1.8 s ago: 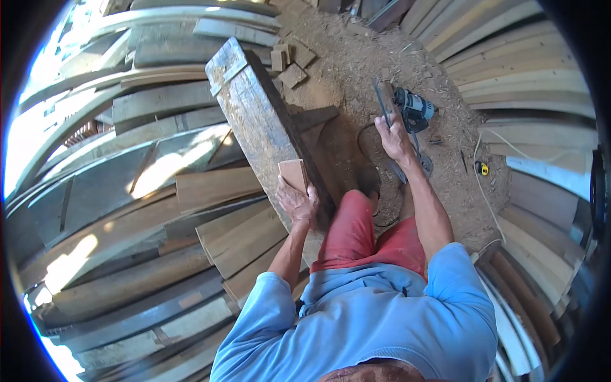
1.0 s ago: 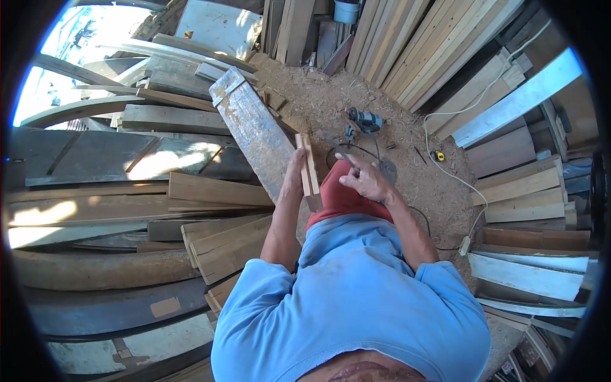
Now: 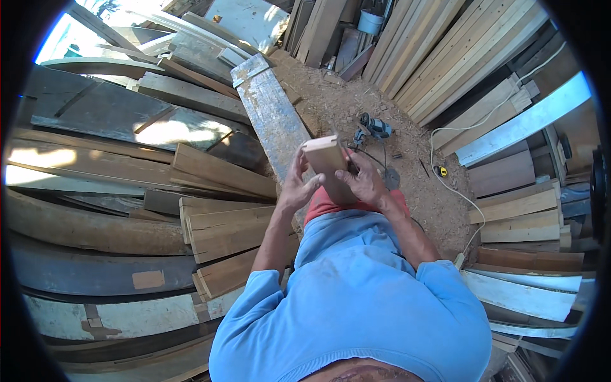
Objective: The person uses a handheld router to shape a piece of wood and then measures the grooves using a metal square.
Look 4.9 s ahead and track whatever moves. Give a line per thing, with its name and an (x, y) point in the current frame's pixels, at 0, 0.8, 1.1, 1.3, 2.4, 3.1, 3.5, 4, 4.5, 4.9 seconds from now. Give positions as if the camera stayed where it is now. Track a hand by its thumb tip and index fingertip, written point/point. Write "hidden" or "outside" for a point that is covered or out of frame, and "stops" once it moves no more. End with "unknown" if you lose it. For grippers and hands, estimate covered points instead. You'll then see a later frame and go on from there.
grooved wooden block: (330, 169) (328, 192) (329, 193) (329, 190) (331, 183) (331, 185) (329, 183) (321, 180) stops
metal try square: (355, 169) (393, 188) (391, 190) (390, 190) (392, 182) (387, 183) (385, 179) (376, 172) stops
left hand: (324, 177)/(311, 149) (335, 205)/(330, 183) (336, 205)/(331, 184) (336, 203)/(332, 182) (337, 198)/(332, 174) (338, 196)/(341, 173) (336, 194)/(337, 172) (331, 188)/(330, 168) (328, 194)/(325, 166) (330, 196)/(322, 162)
right hand: (338, 173)/(342, 164) (390, 190)/(396, 188) (388, 192)/(394, 191) (387, 192)/(393, 192) (389, 184)/(395, 185) (386, 186)/(391, 185) (382, 181)/(390, 181) (377, 173)/(384, 172) (379, 174)/(386, 175) (380, 177)/(387, 177)

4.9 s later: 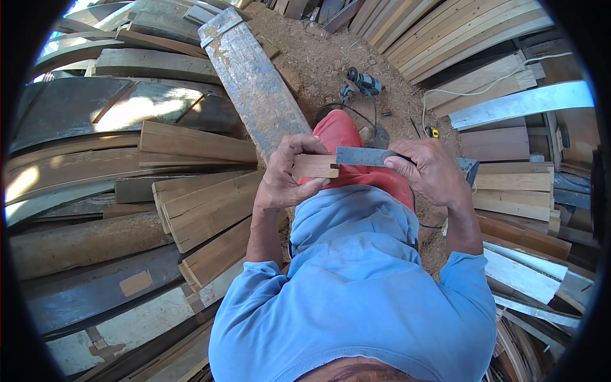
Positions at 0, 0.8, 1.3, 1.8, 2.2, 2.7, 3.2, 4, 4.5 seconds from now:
grooved wooden block: (316, 167) (342, 173) (341, 175) (340, 175) (339, 173) (342, 160) stops
metal try square: (387, 158) (383, 159) (370, 161) (367, 161) (365, 159) (373, 145) (381, 153) (372, 152) (370, 149)
left hand: (326, 181)/(315, 141) (346, 189)/(337, 158) (306, 159)/(340, 156) (311, 162)/(335, 158) (308, 158)/(330, 158) (330, 170)/(314, 145) (337, 174)/(318, 152) (333, 171)/(315, 153) (332, 173)/(314, 154)
right hand: (388, 162)/(395, 160) (386, 162)/(392, 160) (371, 165)/(378, 162) (368, 163)/(376, 163) (366, 161)/(376, 163) (373, 148)/(381, 147) (384, 157)/(387, 153) (372, 156)/(383, 157) (370, 152)/(380, 152)

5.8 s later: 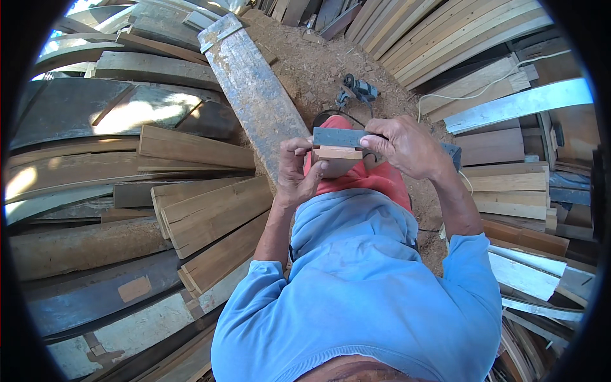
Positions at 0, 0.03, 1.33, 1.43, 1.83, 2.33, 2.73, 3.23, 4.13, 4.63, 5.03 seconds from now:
grooved wooden block: (337, 160) (337, 160) (321, 168) (320, 166) (318, 162) (317, 162) (315, 162) (288, 195) (304, 199) (308, 199) (304, 194)
metal try square: (366, 139) (367, 139) (386, 161) (385, 160) (384, 154) (382, 154) (378, 153) (358, 163) (362, 169) (364, 175) (359, 171)
left hand: (327, 165)/(307, 138) (328, 166)/(306, 135) (338, 183)/(325, 158) (337, 182)/(324, 157) (335, 178)/(320, 150) (333, 175)/(320, 151) (330, 175)/(317, 150) (287, 208)/(277, 178) (323, 210)/(302, 187) (327, 211)/(305, 185) (324, 207)/(301, 181)
right hand: (366, 141)/(376, 143) (368, 142)/(377, 143) (388, 164)/(395, 166) (387, 163)/(395, 165) (385, 157)/(395, 159) (383, 157)/(396, 159) (382, 156)/(389, 156) (362, 166)/(363, 166) (365, 175)/(352, 159) (366, 180)/(358, 164) (360, 175)/(353, 164)

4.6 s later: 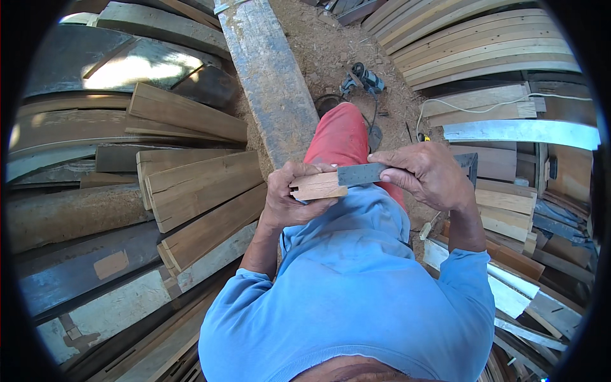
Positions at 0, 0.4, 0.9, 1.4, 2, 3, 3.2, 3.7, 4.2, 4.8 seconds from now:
grooved wooden block: (318, 186) (315, 181) (312, 176) (314, 174) (313, 173) (303, 168) (307, 165) (314, 188) (309, 193) (310, 194)
metal try square: (384, 172) (380, 167) (377, 163) (379, 162) (378, 161) (382, 153) (384, 150) (392, 162) (389, 157) (387, 156)
left hand: (335, 202)/(318, 171) (333, 198)/(315, 167) (331, 193)/(311, 163) (332, 191)/(314, 160) (334, 187)/(312, 157) (307, 179)/(298, 149) (304, 164)/(298, 133) (299, 147)/(314, 147) (291, 158)/(307, 158) (292, 158)/(307, 158)
right hand: (386, 178)/(378, 160) (381, 172)/(373, 158) (381, 168)/(373, 153) (382, 165)/(375, 153) (381, 165)/(375, 151) (382, 160)/(376, 141) (384, 157)/(378, 136) (368, 164)/(363, 152) (354, 164)/(348, 158) (350, 166)/(345, 161)

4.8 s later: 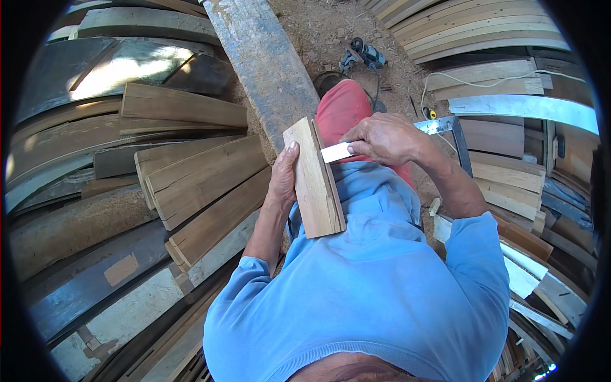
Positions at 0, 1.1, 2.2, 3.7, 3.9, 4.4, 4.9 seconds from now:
metal try square: (393, 137) hidden (404, 132) (407, 138) stops

